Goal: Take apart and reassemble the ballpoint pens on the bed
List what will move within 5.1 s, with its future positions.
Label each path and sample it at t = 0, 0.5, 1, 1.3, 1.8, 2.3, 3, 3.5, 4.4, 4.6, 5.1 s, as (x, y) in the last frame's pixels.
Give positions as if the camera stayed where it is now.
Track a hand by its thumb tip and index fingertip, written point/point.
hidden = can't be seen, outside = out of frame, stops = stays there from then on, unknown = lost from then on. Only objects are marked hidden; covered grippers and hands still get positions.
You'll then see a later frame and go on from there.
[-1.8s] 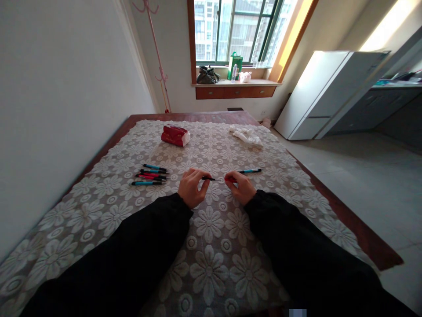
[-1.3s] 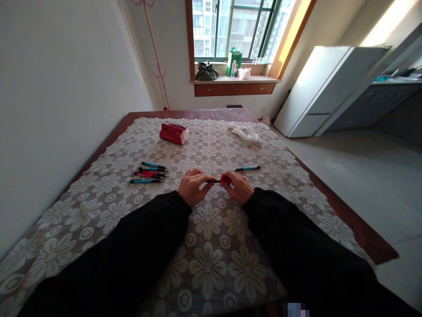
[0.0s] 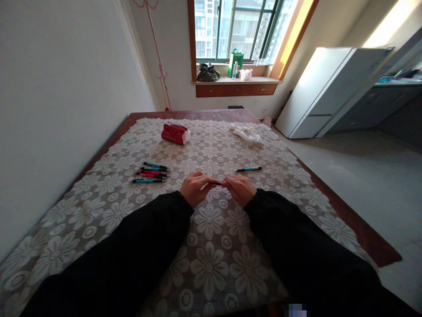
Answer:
red ballpoint pen with black grip: (222, 184) (221, 184) (221, 186) (247, 172) (247, 173) (249, 174) (252, 176) stops
blue ballpoint pen with black grip: (148, 180) (148, 180) (148, 180) (148, 180) hidden hidden (226, 184) (222, 187) stops
left hand: (215, 185)/(218, 182) (215, 184)/(217, 182) (217, 188)/(219, 178) (194, 177)/(192, 174) (157, 183)/(157, 178) (162, 184)/(157, 181) (214, 180)/(208, 176) (215, 188)/(214, 184) (215, 188)/(213, 189) (217, 191)/(215, 186) (215, 188)/(213, 185)
right hand: (221, 184)/(221, 185) (220, 185)/(221, 185) (224, 183)/(227, 189) (245, 171)/(243, 170) (247, 172)/(244, 171) (245, 168)/(244, 167) (222, 187)/(220, 183) (220, 187)/(218, 186) (218, 190)/(219, 189) (218, 190)/(216, 188) (218, 189)/(215, 186)

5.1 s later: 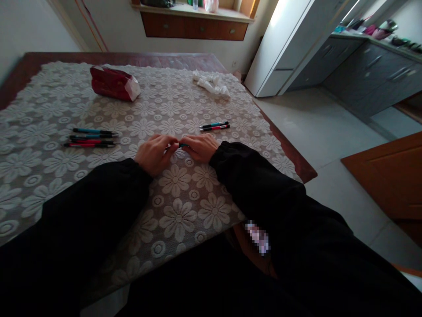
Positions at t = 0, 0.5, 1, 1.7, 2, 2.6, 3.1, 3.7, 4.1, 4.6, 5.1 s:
blue ballpoint pen with black grip: (180, 145) (178, 147) (184, 139) (185, 138) (189, 137) (187, 142) (192, 135) stops
left hand: (178, 148)/(177, 145) (176, 146)/(174, 150) (167, 137)/(171, 142) (171, 136)/(170, 137) (173, 141)/(172, 141) (170, 145)/(173, 144) (173, 147)/(177, 148) (176, 151)/(178, 150) (170, 147)/(176, 145) (163, 143)/(173, 141) (165, 141)/(173, 143)
right hand: (182, 149)/(180, 147) (181, 148)/(181, 147) (190, 140)/(183, 142) (190, 142)/(185, 143) (194, 141)/(189, 142) (188, 147)/(187, 145) (194, 138)/(191, 139) (193, 141)/(191, 142) (198, 140)/(191, 139) (196, 136)/(190, 140) (196, 137)/(191, 140)

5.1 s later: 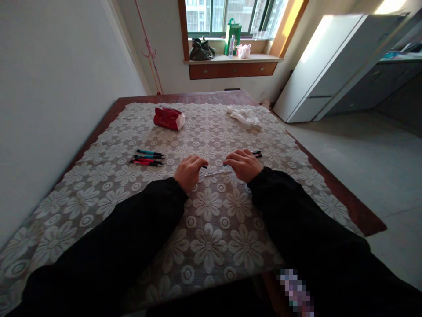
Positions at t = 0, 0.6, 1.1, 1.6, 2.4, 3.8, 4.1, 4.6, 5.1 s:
blue ballpoint pen with black grip: (226, 164) (230, 163) (233, 166) (228, 169) (235, 157) (221, 169) stops
thin white pen refill: (218, 173) (218, 173) (220, 172) (218, 171) (211, 167) (216, 170) stops
left hand: (202, 165)/(209, 167) (208, 174)/(211, 170) (210, 174)/(210, 170) (213, 179)/(221, 172) (208, 166)/(209, 166) (212, 172)/(213, 170) stops
right hand: (229, 163)/(224, 166) (235, 165)/(226, 163) (237, 169)/(229, 166) (230, 171)/(222, 171) (234, 154)/(237, 149) (222, 170)/(215, 167) (221, 169)/(215, 168) (220, 168)/(215, 168) (219, 170)/(215, 172)

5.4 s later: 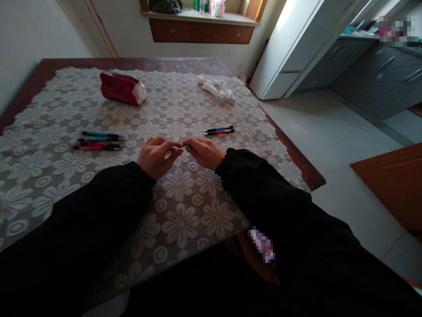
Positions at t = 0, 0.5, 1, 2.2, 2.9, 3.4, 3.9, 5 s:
blue ballpoint pen with black grip: (189, 148) (201, 140) (198, 147) (192, 148) (186, 150) stops
right hand: (187, 150)/(182, 150) (198, 142)/(196, 144) (196, 148)/(194, 150) (190, 151)/(185, 149) (185, 153)/(184, 152) (186, 151)/(186, 152) (187, 151)/(185, 149) (185, 151)/(189, 151)

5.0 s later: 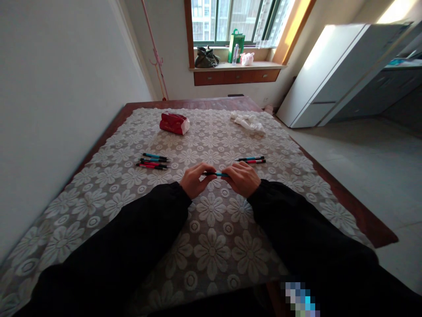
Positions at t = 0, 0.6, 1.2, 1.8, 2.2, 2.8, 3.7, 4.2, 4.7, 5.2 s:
blue ballpoint pen with black grip: (220, 174) (219, 173) (223, 174) (227, 172) (250, 164) (254, 162) (267, 153) (253, 163) stops
red ballpoint pen with black grip: (152, 166) (152, 166) (152, 166) (152, 166) hidden hidden hidden hidden (193, 179) (223, 168)
left hand: (216, 176)/(215, 173) (216, 174)/(215, 171) (214, 175)/(214, 173) (212, 172)/(212, 171) (182, 161)/(181, 164) (158, 171)/(160, 168) (162, 167)/(166, 165) (175, 172)/(179, 172) (202, 168)/(200, 165) (215, 171)/(210, 168)
right hand: (220, 176)/(223, 176) (221, 174)/(222, 173) (225, 173)/(228, 180) (231, 172)/(229, 172) (252, 164)/(251, 163) (253, 163)/(251, 161) (257, 157)/(252, 154) (251, 163)/(248, 163) (246, 162)/(245, 160) (227, 173)/(225, 171)

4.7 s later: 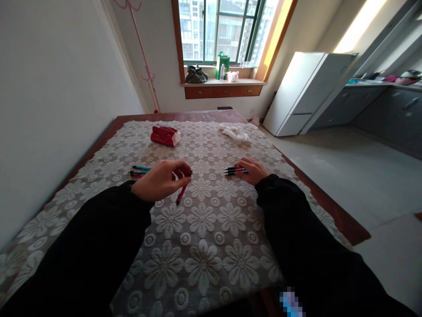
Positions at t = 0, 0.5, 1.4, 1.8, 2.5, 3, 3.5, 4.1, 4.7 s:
red ballpoint pen with black grip: (183, 191) (212, 178) (212, 188) (212, 186) (212, 187) (212, 184) (226, 184) (234, 177) (234, 186)
left hand: (192, 180)/(191, 177) (205, 182)/(201, 179) (205, 187)/(204, 187) (204, 186)/(203, 187) (205, 187)/(202, 192) (202, 186)/(204, 185) (198, 184)/(199, 182) (204, 187)/(203, 185) (205, 190)/(203, 184)
right hand: (235, 172)/(233, 170) (217, 183)/(215, 181) (216, 189)/(218, 191) (216, 188)/(215, 188) (215, 190)/(213, 186) (220, 185)/(214, 184) (225, 183)/(221, 183) (232, 181)/(228, 181) (228, 186)/(226, 185)

